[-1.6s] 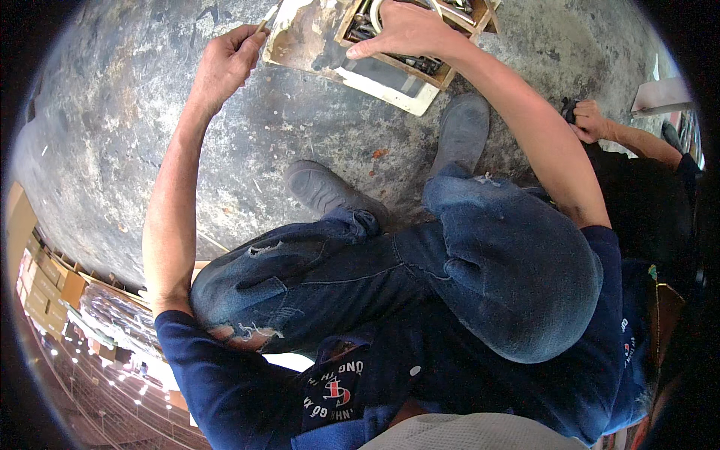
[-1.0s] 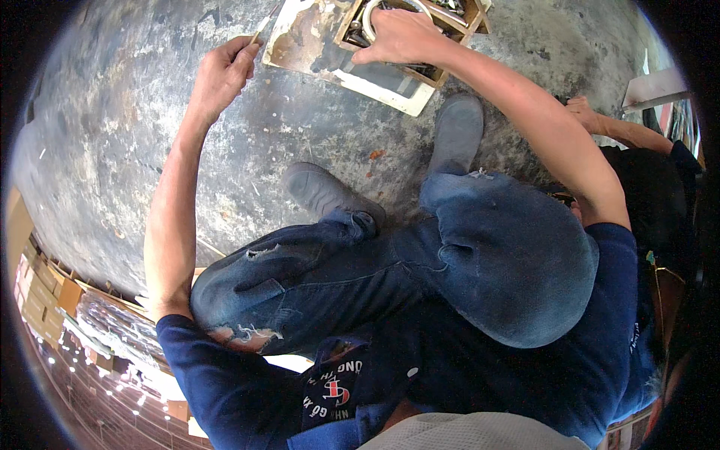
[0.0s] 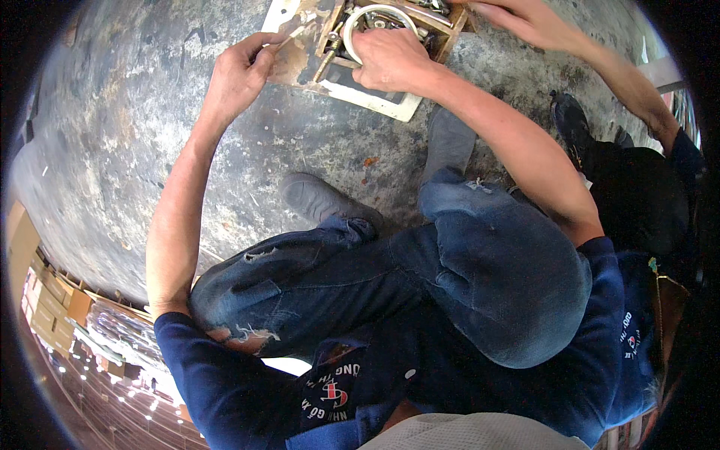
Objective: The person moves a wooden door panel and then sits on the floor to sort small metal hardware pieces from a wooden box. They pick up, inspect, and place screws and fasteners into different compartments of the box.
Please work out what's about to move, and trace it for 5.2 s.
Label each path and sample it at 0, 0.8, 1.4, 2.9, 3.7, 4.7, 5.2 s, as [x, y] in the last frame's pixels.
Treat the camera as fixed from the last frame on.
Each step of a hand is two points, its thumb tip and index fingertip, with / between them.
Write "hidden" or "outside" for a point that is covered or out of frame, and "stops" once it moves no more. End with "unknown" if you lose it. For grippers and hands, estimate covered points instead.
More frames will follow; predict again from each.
roll of masking tape: [380, 34] [410, 29] [539, 46] [513, 83] hidden [504, 87] [504, 87]
bunch of long bolts and hex keys: hidden [397, 58] [491, 75] [476, 88] hidden [478, 71] [478, 71]
long brass bolt: [287, 39] [308, 57] [275, 36] hidden hidden hidden hidden
left hand: [269, 50]/[276, 40] [298, 83]/[306, 56] [268, 48]/[274, 39] [379, 59]/[396, 52] [328, 15]/[321, 19] [244, 19]/[239, 16] [226, 21]/[228, 13]
right hand: [363, 69]/[365, 46] [383, 68]/[389, 46] [486, 25]/[498, 23] [478, 78]/[491, 88] [457, 65]/[460, 56] [390, 44]/[393, 41] [373, 45]/[382, 44]

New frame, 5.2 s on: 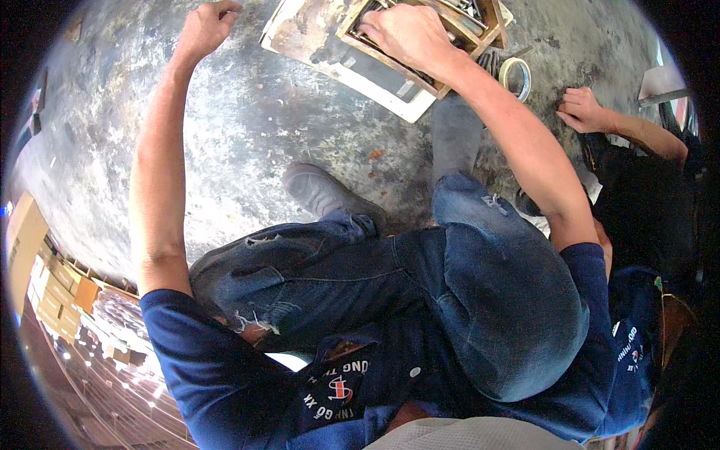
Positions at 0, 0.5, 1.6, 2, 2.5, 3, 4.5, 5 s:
long brass bolt: hidden hidden [387, 34] [385, 36] [386, 39] [383, 42] [388, 49] [392, 50]
left hand: [229, 12]/[232, 4] [227, 32]/[224, 22] [373, 23]/[379, 21] [369, 28]/[368, 25] [368, 32]/[364, 34] [370, 40]/[373, 30] [380, 43]/[380, 29] [381, 46]/[383, 30]
right hand: [380, 35]/[389, 33] [410, 45]/[399, 33] [399, 45]/[386, 36] [393, 47]/[390, 33] [397, 48]/[393, 32] [392, 48]/[388, 40] [398, 51]/[391, 47] [402, 54]/[399, 54]

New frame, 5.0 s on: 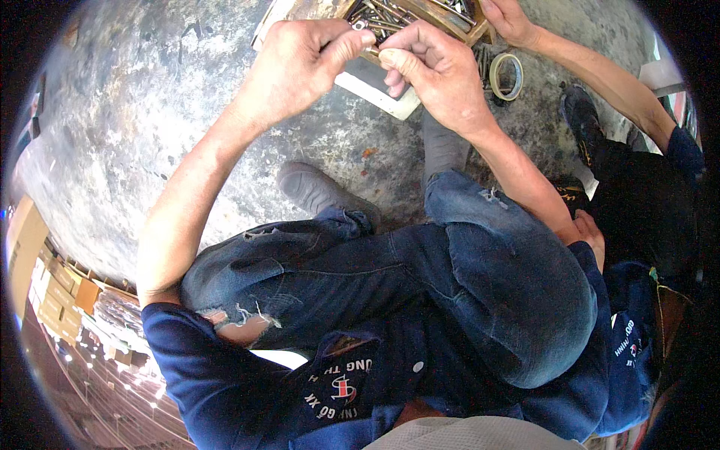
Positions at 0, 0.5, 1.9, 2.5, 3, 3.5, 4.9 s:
long brass bolt: [376, 49] [380, 50] [368, 90] [370, 84] [375, 95] [376, 82] [377, 87]
left hand: [364, 46]/[367, 30] [364, 49]/[370, 36] [364, 89]/[354, 87] [360, 86]/[352, 97] [364, 84]/[355, 93] [366, 71]/[357, 95] [367, 76]/[356, 100]
right hand: [385, 52]/[383, 53] [390, 54]/[389, 53] [382, 91]/[382, 101] [380, 78]/[373, 73] [383, 83]/[381, 98] [387, 81]/[381, 88] [388, 80]/[385, 84]

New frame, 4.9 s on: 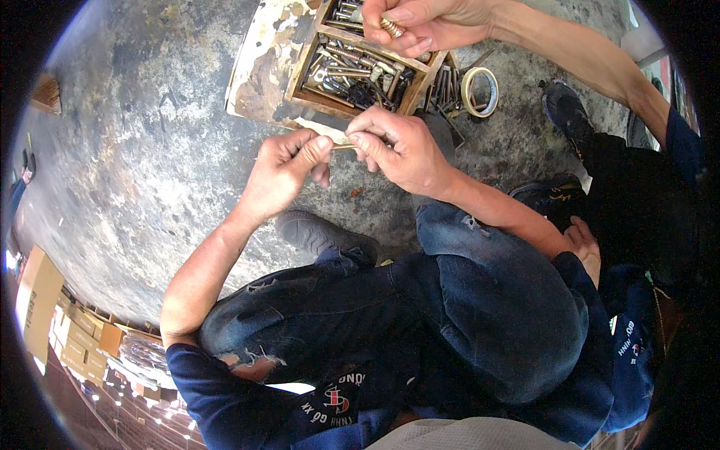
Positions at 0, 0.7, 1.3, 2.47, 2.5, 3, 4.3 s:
long brass bolt: [343, 145] hidden hidden [395, 94] [401, 92] [436, 97] [443, 97]
small threaded metal insert: hidden hidden hidden [352, 88] [344, 80] [379, 72] hidden
left hand: [331, 138]/[327, 161] [326, 88]/[329, 62] [353, 54]/[343, 54] [352, 97]/[348, 71] [346, 91]/[340, 65] [361, 85]/[373, 79] [391, 92]/[390, 90]
right hand: [352, 137]/[351, 140] [377, 92]/[369, 60] [367, 112]/[368, 105] [414, 90]/[400, 86] [419, 88]/[406, 84] [451, 94]/[443, 92] [457, 98]/[451, 95]

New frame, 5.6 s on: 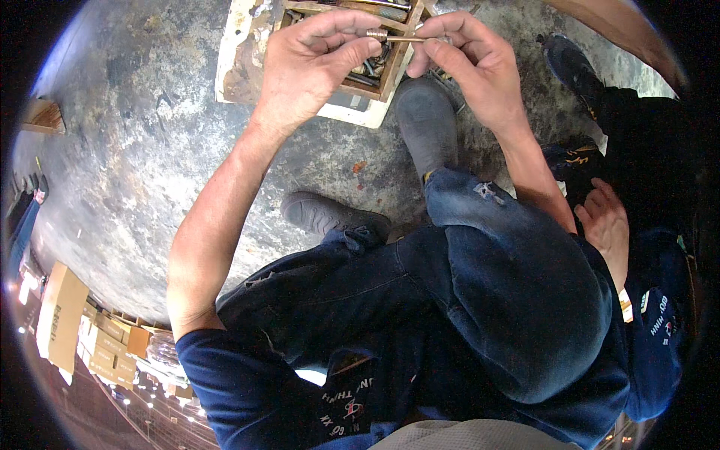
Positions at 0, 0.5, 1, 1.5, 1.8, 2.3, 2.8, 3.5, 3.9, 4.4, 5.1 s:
long brass bolt: [407, 39] [392, 35] [362, 48] [364, 54] [355, 57] [361, 70] [359, 100] [402, 134] [410, 131] stops
small threaded metal insert: [377, 35] [357, 31] [347, 40] [336, 50] [337, 57] [339, 68] hidden hidden hidden hidden hidden
left hand: [367, 46]/[371, 24] [359, 37]/[364, 26] [330, 38]/[332, 50] [333, 34]/[338, 62] [326, 37]/[324, 77] [338, 67]/[340, 76] [343, 91]/[336, 118] [329, 58]/[342, 39] [322, 50]/[342, 32] [329, 59]/[343, 53] [362, 67]/[375, 55]
right hand: [434, 45]/[417, 34] [410, 42]/[405, 33] [378, 65]/[381, 45] [380, 71]/[388, 55] [374, 72]/[380, 55] [378, 82]/[384, 71] [374, 102]/[373, 98] [401, 129]/[396, 127] [408, 124]/[404, 122] [414, 124]/[406, 120] [415, 128]/[411, 124]

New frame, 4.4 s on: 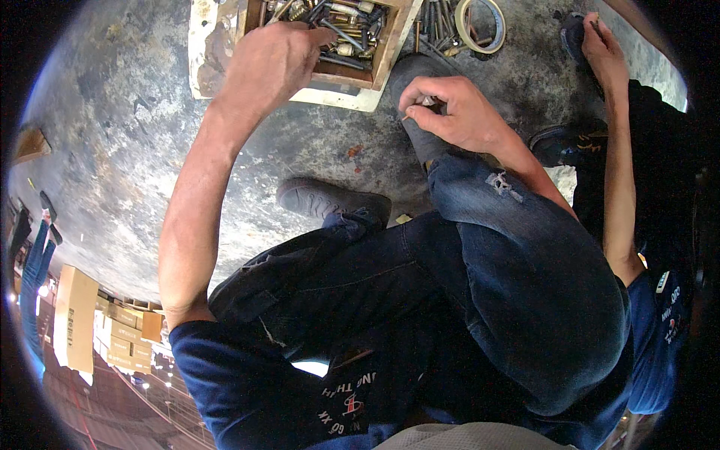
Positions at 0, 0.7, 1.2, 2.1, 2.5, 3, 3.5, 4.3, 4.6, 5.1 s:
long brass bolt: [406, 117] [408, 119] [410, 111] [377, 31] [377, 7] [390, 177] [396, 188] stops
small threaded metal insert: hidden hidden hidden [319, 47] [326, 4] outside outside outside hidden hidden
left hand: [310, 42]/[327, 32] [351, 48]/[365, 32] [358, 48]/[366, 40] [316, 58]/[330, 27] [321, 20]/outside outside outside outside outside outside
right hand: [413, 111]/[404, 106] [415, 114]/[410, 109] [418, 106]/[411, 102] [412, 42]/[389, 21] [418, 27]/[391, 3] [407, 181]/[400, 170] [411, 191]/[404, 183] [411, 193]/[402, 184] stops

